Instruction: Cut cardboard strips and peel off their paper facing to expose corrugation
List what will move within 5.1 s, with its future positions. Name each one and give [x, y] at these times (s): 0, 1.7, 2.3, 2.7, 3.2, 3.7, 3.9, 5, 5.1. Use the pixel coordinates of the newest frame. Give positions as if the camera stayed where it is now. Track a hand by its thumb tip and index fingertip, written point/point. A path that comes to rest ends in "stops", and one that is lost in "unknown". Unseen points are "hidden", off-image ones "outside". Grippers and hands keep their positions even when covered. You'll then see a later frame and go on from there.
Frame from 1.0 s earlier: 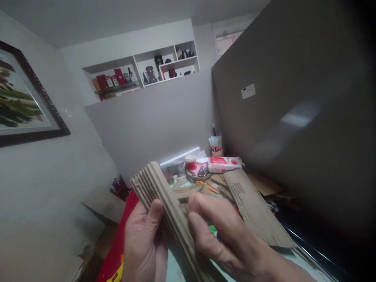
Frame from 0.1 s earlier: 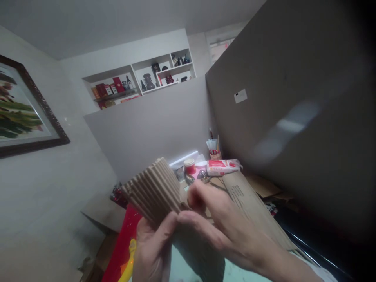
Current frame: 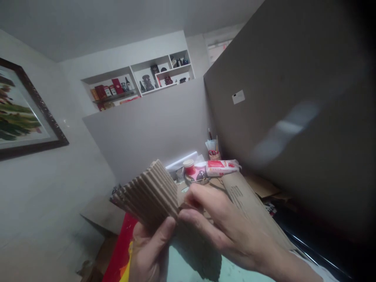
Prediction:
corrugated cardboard strip: [176, 219] [181, 224] [182, 225] [177, 231] [172, 226] [173, 224] [176, 224] [171, 220] [171, 220]
right hand: [182, 210]/[196, 222] [199, 189]/[208, 210] [192, 192]/[201, 210] [197, 196]/[198, 217] [206, 178]/[209, 186] [204, 191]/[214, 199] [186, 199]/[190, 204] [182, 204]/[176, 212] [184, 204]/[175, 212]

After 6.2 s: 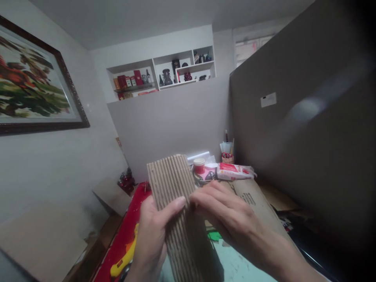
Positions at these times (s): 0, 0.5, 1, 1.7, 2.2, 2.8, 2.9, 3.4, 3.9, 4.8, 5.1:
corrugated cardboard strip: [183, 221] [182, 226] [181, 217] [218, 220] [221, 216] [207, 207] [206, 207] [201, 207] [196, 206] [206, 207] [205, 207]
left hand: [184, 196]/[178, 189] [190, 202]/[188, 195] [178, 196]/[172, 183] [184, 200]/[180, 185] [206, 220]/[214, 224] [202, 210]/[210, 202] [201, 212]/[211, 204] [198, 213]/[210, 204] [196, 211]/[203, 212] [199, 208]/[205, 205] [200, 212]/[205, 207]
right hand: [201, 207]/[196, 219] [201, 204]/[205, 223] [203, 202]/[203, 207] [223, 209]/[213, 220] [216, 206]/[214, 223] [207, 203]/[203, 208] [208, 203]/[205, 211] [206, 204]/[195, 201] [201, 200]/[195, 202] [209, 193]/[199, 195] [206, 200]/[199, 198]

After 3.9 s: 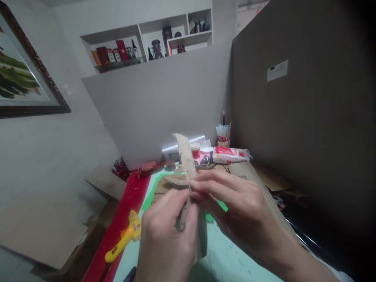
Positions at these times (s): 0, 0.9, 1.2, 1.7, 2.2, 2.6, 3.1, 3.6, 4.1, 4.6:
corrugated cardboard strip: [193, 196] [206, 198] [205, 199] [196, 203] [197, 208] [201, 209] [205, 207] [200, 200] [200, 193] [198, 219]
left hand: [193, 201]/[201, 202] [197, 199]/[205, 196] [198, 204]/[204, 198] [192, 201]/[200, 198] [195, 204]/[200, 210] [197, 207]/[202, 215] [200, 209]/[206, 205] [194, 198]/[199, 187] [194, 206]/[212, 196] [192, 212]/[203, 235]
right hand: [199, 189]/[192, 191] [209, 181]/[197, 185] [206, 191]/[198, 189] [210, 198]/[192, 202] [208, 203]/[200, 219] [206, 193]/[197, 204] [211, 186]/[207, 192] [224, 175]/[217, 178] [208, 190]/[193, 187] [200, 206]/[197, 221]

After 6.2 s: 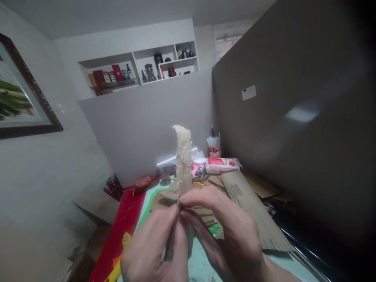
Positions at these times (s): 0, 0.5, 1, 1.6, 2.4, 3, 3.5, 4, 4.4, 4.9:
corrugated cardboard strip: [183, 196] [187, 197] [189, 192] [190, 199] [180, 186] [200, 189] [201, 197] [199, 211] [197, 206] [195, 208]
right hand: [191, 213]/[182, 208] [191, 212]/[187, 212] [196, 208]/[191, 216] [197, 200]/[191, 196] [191, 202]/[192, 201] [204, 198]/[213, 225] [204, 199]/[214, 224] [207, 195]/[215, 223] [206, 191]/[202, 196] [198, 204]/[188, 199]

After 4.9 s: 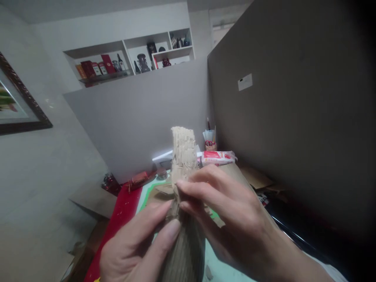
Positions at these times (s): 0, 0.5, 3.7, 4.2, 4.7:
corrugated cardboard strip: [186, 204] [183, 211] hidden [185, 194] [184, 198]
right hand: [189, 200]/[178, 195] [186, 198]/[174, 191] [214, 159]/[207, 160] [180, 195]/[177, 164] [178, 197]/[175, 169]

